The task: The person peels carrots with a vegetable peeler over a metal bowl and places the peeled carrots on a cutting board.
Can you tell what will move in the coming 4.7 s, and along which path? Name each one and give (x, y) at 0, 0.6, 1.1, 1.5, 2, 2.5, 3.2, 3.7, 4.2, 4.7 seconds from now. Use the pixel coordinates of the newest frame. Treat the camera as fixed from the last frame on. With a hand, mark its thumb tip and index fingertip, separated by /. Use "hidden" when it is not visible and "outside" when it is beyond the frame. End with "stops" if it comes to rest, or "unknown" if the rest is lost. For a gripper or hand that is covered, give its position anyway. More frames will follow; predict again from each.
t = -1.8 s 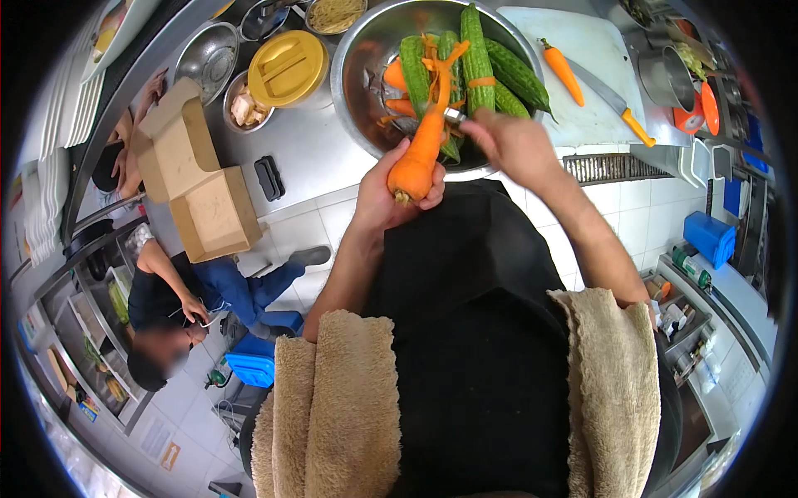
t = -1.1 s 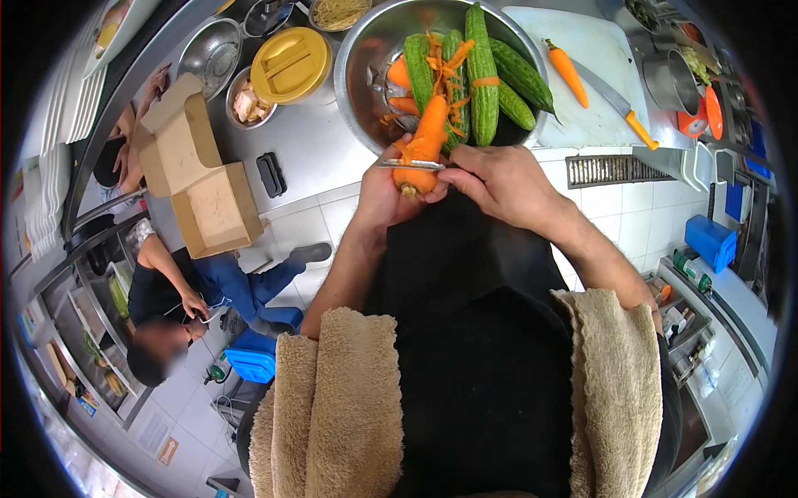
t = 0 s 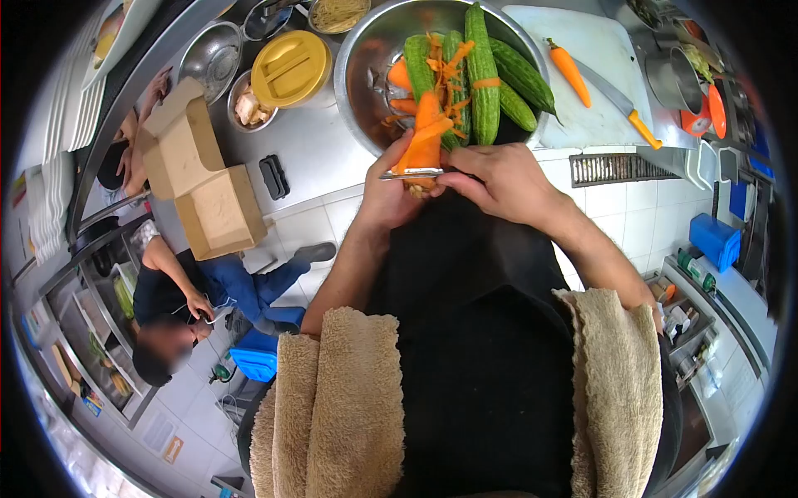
orange carrot: (424, 142) (422, 155) (429, 166) (425, 160) (431, 166) (428, 155) (435, 153) (431, 165) (432, 153) (435, 159)
metal vegetable peeler with black handle: (434, 173) (451, 134) (472, 108) (441, 172) (480, 111) (442, 182) (456, 156) (474, 113) (444, 171) (480, 103)
left hand: (397, 132)/(436, 133) (402, 137)/(437, 140) (411, 147)/(454, 147) (402, 143)/(437, 148) (415, 147)/(457, 147) (405, 144)/(440, 142) (411, 138)/(450, 147) (412, 144)/(450, 160) (403, 137)/(441, 144) (414, 137)/(460, 143)
right hand: (446, 182)/(453, 168) (462, 146)/(469, 147) (480, 118)/(495, 118) (453, 183)/(463, 176) (492, 120)/(505, 128) (454, 193)/(462, 180) (465, 167)/(473, 162) (485, 123)/(501, 127) (458, 183)/(465, 173) (488, 113)/(504, 121)

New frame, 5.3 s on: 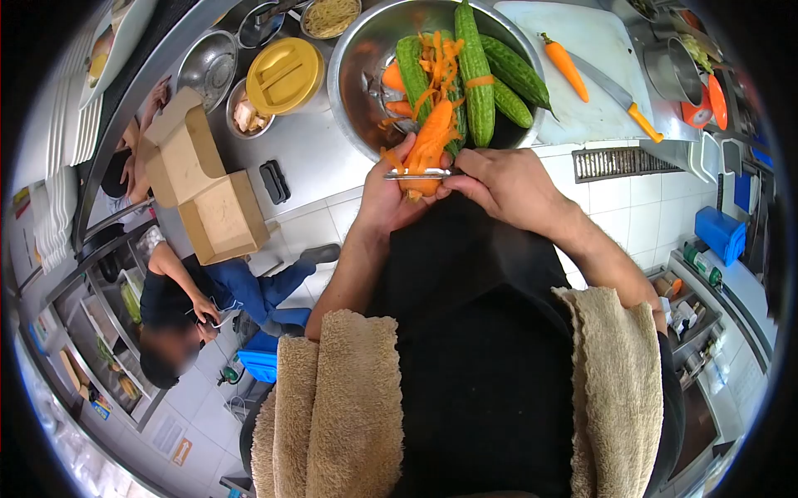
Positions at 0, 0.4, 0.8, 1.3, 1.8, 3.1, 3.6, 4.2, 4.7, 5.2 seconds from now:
orange carrot: (428, 147) (421, 155) (417, 151) (424, 162) (396, 140) (426, 175) (431, 163) (422, 157) (424, 157) (426, 162)
metal vegetable peeler with black handle: (440, 174) (478, 101) (448, 141) (485, 91) (449, 126) (458, 153) (458, 142) (445, 151) (444, 151) (444, 159)
left hand: (401, 134)/(438, 140) (397, 136)/(444, 135) (393, 133)/(431, 143) (402, 145)/(443, 145) (372, 130)/(400, 115) (450, 174)/(448, 163) (447, 163)/(439, 152) (444, 168)/(426, 147) (446, 175)/(421, 143) (456, 173)/(431, 152)
right hand: (449, 189)/(454, 169) (486, 111)/(500, 116) (459, 153)/(472, 150) (490, 98)/(506, 102) (466, 130)/(456, 155) (468, 165)/(478, 163) (468, 152)/(482, 154) (457, 159)/(469, 153) (452, 158)/(467, 151) (454, 167)/(471, 164)

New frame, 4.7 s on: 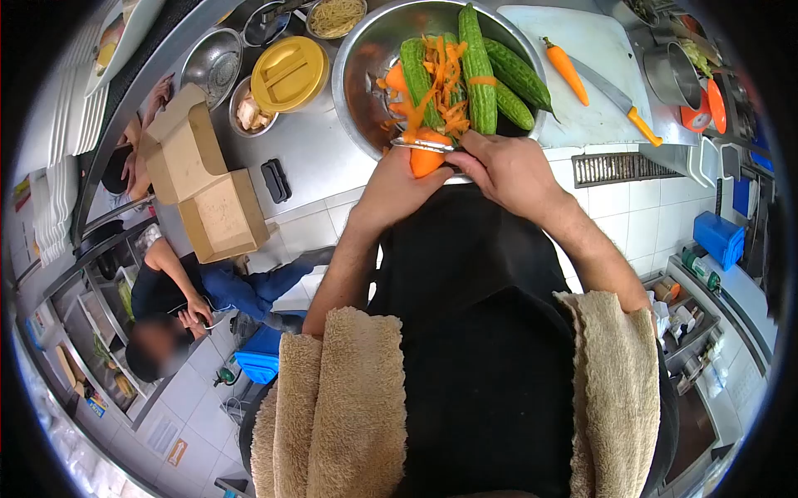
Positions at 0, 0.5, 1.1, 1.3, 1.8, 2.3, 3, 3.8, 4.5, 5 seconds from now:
metal vegetable peeler with black handle: (446, 149) (447, 157) (454, 148) (478, 119) (480, 121) (473, 122) (460, 137) (456, 122) (474, 111) (480, 120)
left hand: (448, 175)/(423, 143) (458, 172)/(433, 151) (461, 179)/(439, 157) (459, 172)/(436, 155) (447, 166)/(439, 157) (449, 172)/(435, 157) (450, 162)/(445, 153) (443, 162)/(417, 137) (448, 160)/(420, 132) (457, 173)/(431, 143)
right hand: (455, 156)/(469, 150) (457, 166)/(473, 163) (464, 158)/(482, 156) (489, 134)/(502, 140) (489, 135)/(502, 143) (483, 132)/(499, 138) (469, 151)/(482, 151) (464, 134)/(481, 131) (482, 125)/(497, 131) (488, 132)/(508, 134)

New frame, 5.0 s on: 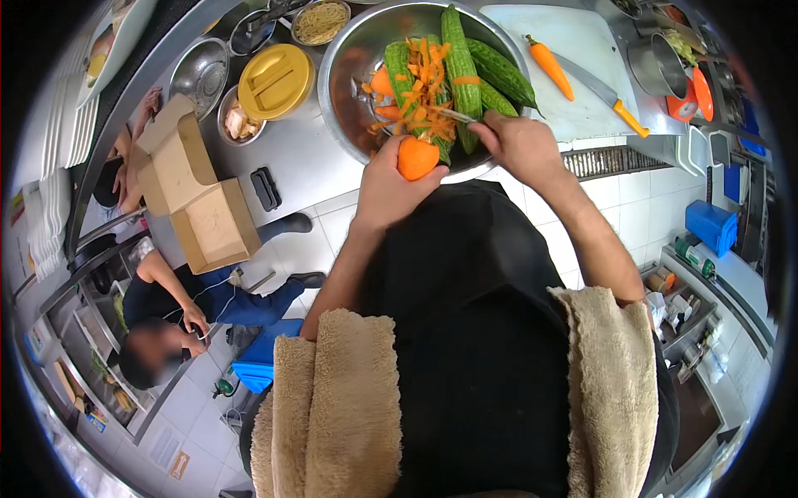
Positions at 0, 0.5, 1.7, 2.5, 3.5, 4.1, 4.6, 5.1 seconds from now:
orange carrot: (416, 158) (401, 154) (389, 120) (388, 109) (563, 98) (544, 95) stops
orange carrot: (382, 82) (382, 82) (382, 82) (382, 82) (382, 82) (389, 87) (334, 106) (412, 124)
metal vegetable peeler with black handle: (465, 120) (458, 121) (487, 114) (492, 110) (578, 95) (569, 72) (550, 74) (450, 98)
left hand: (444, 173)/(418, 144) (425, 163)/(396, 133) (425, 124)/(389, 95) (426, 112)/(387, 91) (366, 99)/(361, 82) (393, 102)/(379, 81) (337, 121)/(299, 116) (386, 118)/(426, 129)
right hand: (474, 130)/(493, 132) (468, 128)/(480, 137) (501, 117)/(508, 151) (504, 115)/(507, 145) (558, 107)/(568, 112) (551, 84)/(558, 83) (536, 89)/(543, 87) (466, 114)/(462, 108)

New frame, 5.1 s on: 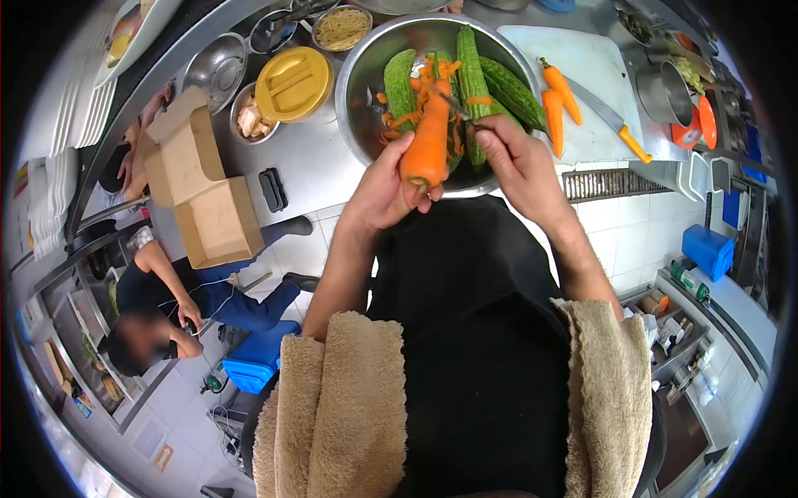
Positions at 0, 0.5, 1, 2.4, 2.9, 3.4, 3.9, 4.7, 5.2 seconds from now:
orange carrot: (429, 141) (426, 136) (412, 170) (404, 179) (409, 176) (406, 181) (407, 184) (405, 179) (408, 174)
metal vegetable peeler with black handle: (466, 118) (443, 171) (459, 117) (446, 131) (432, 165) (426, 176) (451, 131) (465, 131) (427, 182)
left hand: (402, 131)/(440, 146) (402, 132)/(440, 146) (387, 158)/(431, 177) (383, 163)/(419, 174) (388, 164)/(424, 171) (386, 165)/(422, 175) (387, 169)/(423, 181) (383, 160)/(422, 174) (387, 158)/(426, 175)
right hand: (481, 135)/(477, 129) (456, 181)/(471, 177) (467, 124)/(485, 125) (455, 139)/(470, 146) (443, 176)/(460, 173) (436, 187)/(450, 186) (458, 139)/(475, 141) (474, 137)/(495, 145) (436, 193)/(452, 186)

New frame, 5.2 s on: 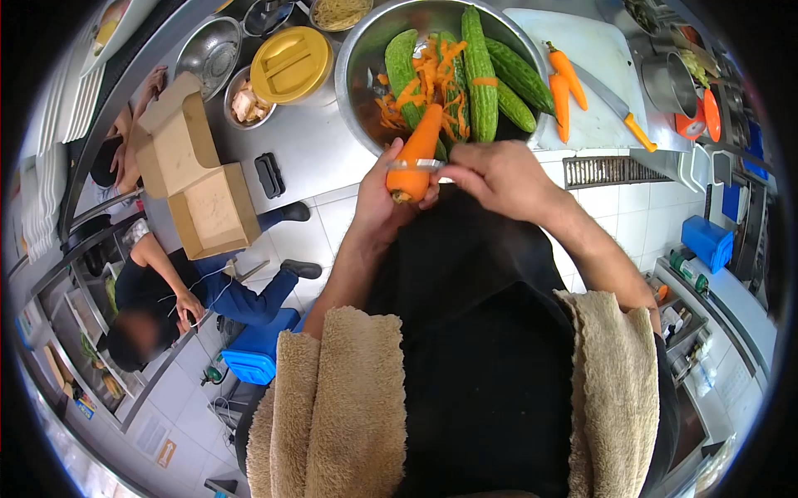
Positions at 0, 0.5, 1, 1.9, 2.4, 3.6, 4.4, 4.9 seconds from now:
metal vegetable peeler with black handle: (435, 166) (449, 134) (474, 113) (449, 139) (474, 113) (452, 134) (462, 118) (436, 191)
right hand: (446, 177)/(461, 170) (462, 148)/(474, 152) (481, 123)/(494, 127) (462, 154)/(470, 149) (482, 121)/(496, 124) (462, 147)/(479, 144) (471, 127)/(486, 130) (446, 201)/(460, 193)

